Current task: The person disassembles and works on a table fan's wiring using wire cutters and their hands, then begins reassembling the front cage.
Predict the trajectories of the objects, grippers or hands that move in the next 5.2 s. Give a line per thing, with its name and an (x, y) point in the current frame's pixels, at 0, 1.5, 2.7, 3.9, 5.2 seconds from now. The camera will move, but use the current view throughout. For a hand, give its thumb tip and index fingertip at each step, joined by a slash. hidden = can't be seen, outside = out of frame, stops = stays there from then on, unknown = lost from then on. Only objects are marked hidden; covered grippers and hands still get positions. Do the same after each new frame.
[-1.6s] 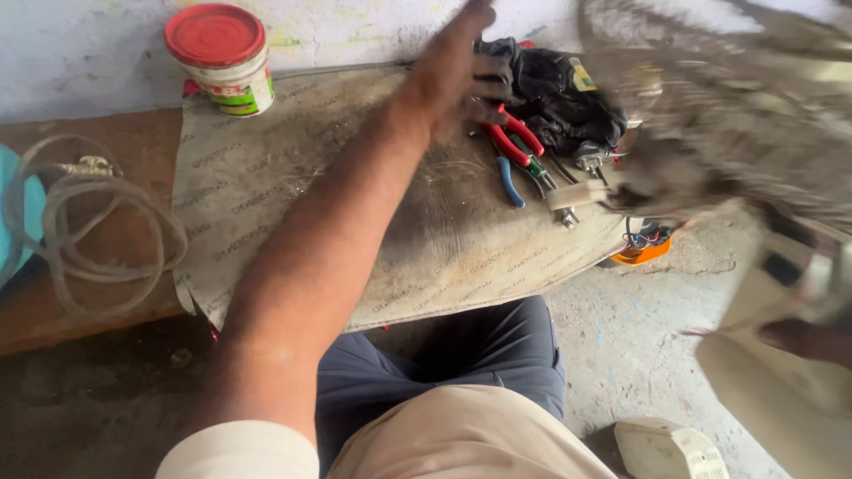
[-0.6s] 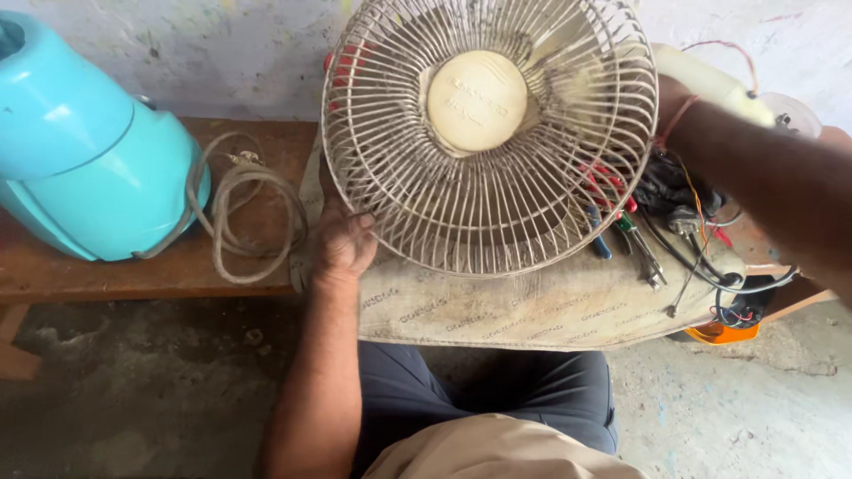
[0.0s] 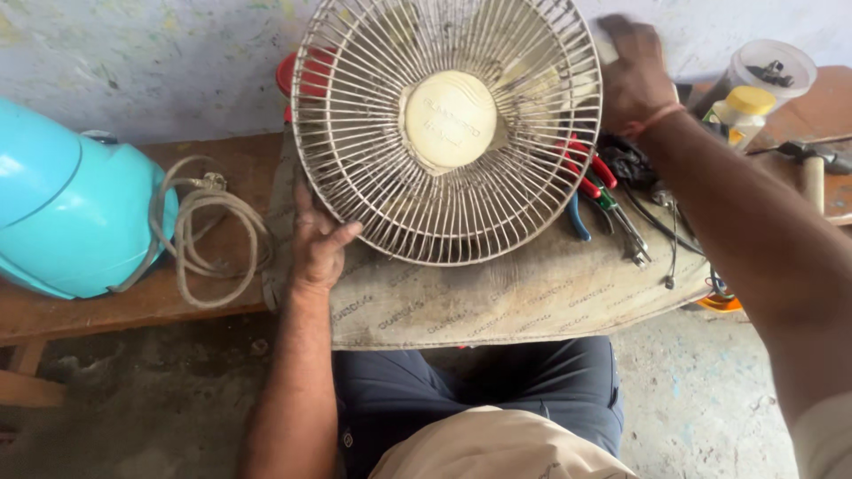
cream table fan with wire cage: (466, 113) (486, 103) (463, 108) (461, 111) (466, 104)
left hand: (352, 227)/(305, 158) (320, 63)/(296, 17) (330, 135)/(302, 106) (438, 185)/(432, 141) (436, 205)/(433, 165)
right hand: (582, 95)/(593, 50) (686, 126)/(697, 113) (615, 138)/(603, 144) (615, 134)/(612, 139) (763, 141)/(782, 131)

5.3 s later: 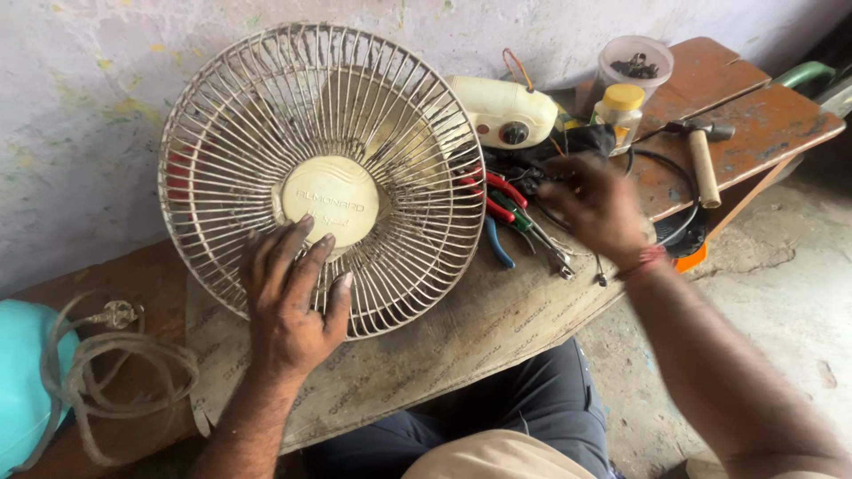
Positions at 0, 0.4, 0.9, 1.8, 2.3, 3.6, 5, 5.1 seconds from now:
left hand: (351, 279)/(334, 240) (396, 273)/(377, 230) (395, 274)/(379, 241) (392, 274)/(377, 243) (393, 273)/(377, 242) (390, 273)/(373, 242) (364, 266)/(341, 227) (349, 265)/(324, 225)
right hand: (552, 184)/(555, 166) (517, 209)/(513, 206) (515, 190)/(510, 179) (500, 189)/(492, 201) (496, 176)/(491, 166) (508, 172)/(509, 165) (478, 190)/(470, 158) (466, 178)/(460, 149)

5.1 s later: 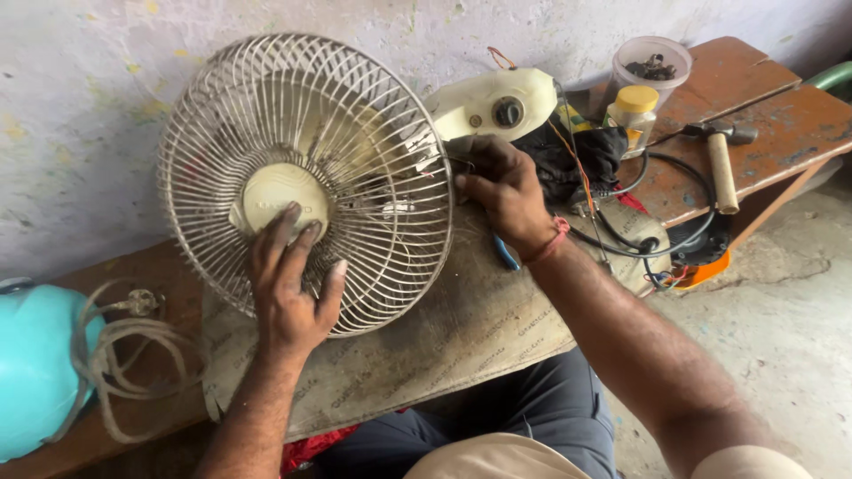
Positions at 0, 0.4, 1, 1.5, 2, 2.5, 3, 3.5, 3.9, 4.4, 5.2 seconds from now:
left hand: (344, 265)/(321, 226) (320, 260)/(303, 230) (318, 259)/(304, 231) (319, 259)/(304, 230) (317, 260)/(302, 230) (319, 259)/(304, 230) stops
right hand: (462, 182)/(456, 153) (438, 152)/(440, 136) (439, 154)/(432, 142) (442, 151)/(444, 154) (442, 150)/(445, 153) (444, 155)/(448, 155) (443, 171)/(445, 155) (440, 169)/(445, 160) (439, 168)/(436, 151) (449, 153)/(450, 153) (455, 158)/(449, 143)

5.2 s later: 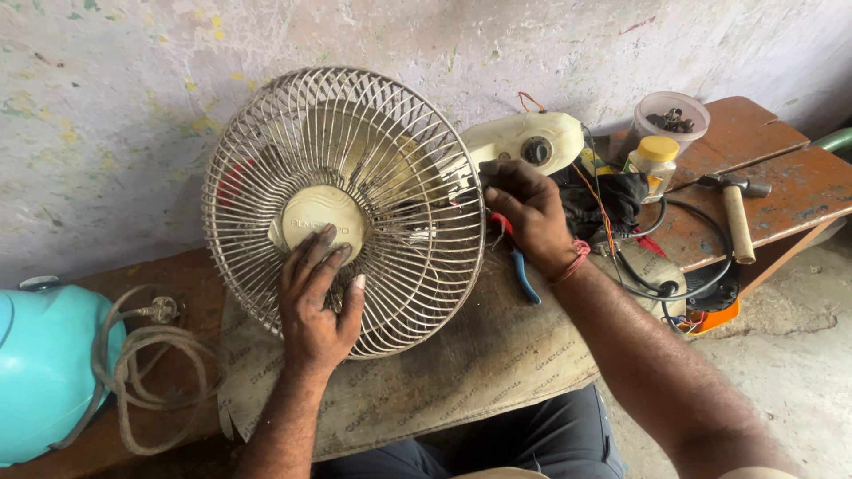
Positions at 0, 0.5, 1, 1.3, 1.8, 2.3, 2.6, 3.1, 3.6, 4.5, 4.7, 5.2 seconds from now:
red-handled wire cutters: (499, 220) (499, 220) (499, 220) (499, 220) (499, 220) (499, 220) (499, 220) (517, 224) (524, 226) (578, 323) (567, 313) (557, 261)
left hand: (359, 277)/(348, 248) (365, 278)/(353, 248) (370, 278)/(360, 248) (372, 280)/(362, 250) (370, 280)/(360, 251) (371, 279)/(361, 250) (372, 280)/(361, 251) (378, 282)/(367, 250) (379, 300)/(362, 253) (524, 204)/(509, 211) (510, 199)/(509, 200) (518, 187)/(526, 180)
right hand: (494, 185)/(490, 171) (490, 181)/(496, 169) (495, 187)/(501, 180) (500, 191)/(510, 185) (499, 199)/(497, 184) (497, 202)/(494, 192) (496, 207)/(495, 195) (536, 246)/(544, 231) (528, 237)/(534, 226) (560, 320)/(546, 307) (539, 331)/(533, 302) (538, 276)/(547, 249)

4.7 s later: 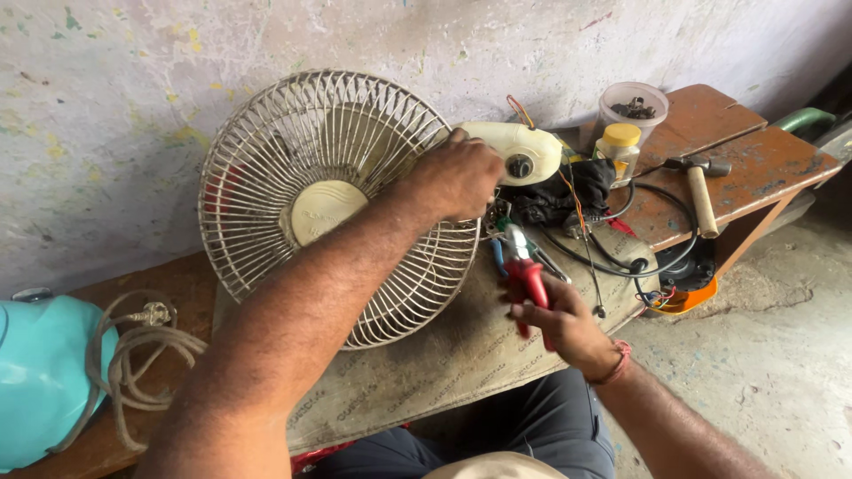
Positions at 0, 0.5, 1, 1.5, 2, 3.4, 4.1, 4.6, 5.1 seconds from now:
red-handled wire cutters: (527, 278) (508, 228) (524, 273) (517, 279) (517, 268) (516, 205) (520, 192) stops
left hand: (481, 186)/(480, 188) (486, 174)/(493, 167) (482, 201)/(488, 194) (482, 198)/(480, 197) (481, 194)/(493, 180) (463, 182)/(474, 188) (460, 189)/(463, 193) (457, 189)/(465, 188) (458, 190)/(466, 184)
right hand: (516, 308)/(511, 283) (512, 257)/(518, 231) (511, 300)/(513, 268) (512, 307)/(511, 283) (508, 319)/(536, 270) (527, 235)/(520, 203) (531, 217)/(528, 190) (533, 223)/(523, 193) (526, 221)/(530, 186)

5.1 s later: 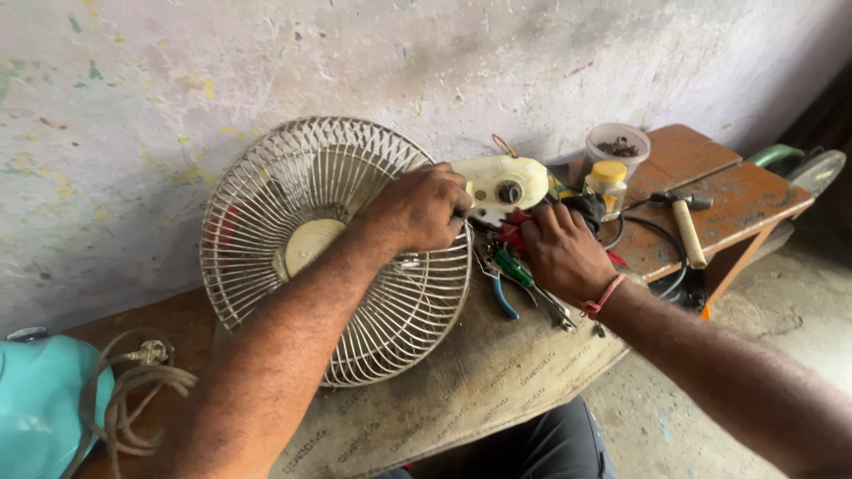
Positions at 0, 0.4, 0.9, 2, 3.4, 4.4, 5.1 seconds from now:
red-handled wire cutters: (513, 228) (527, 259) hidden (551, 270) (525, 259) (509, 258) (503, 257)
right hand: (520, 249)/(521, 217) (530, 279)/(532, 254) (477, 232)/(472, 217) (475, 232)/(479, 226) (523, 270)/(541, 259) (520, 288)/(517, 258) (510, 284)/(512, 262)

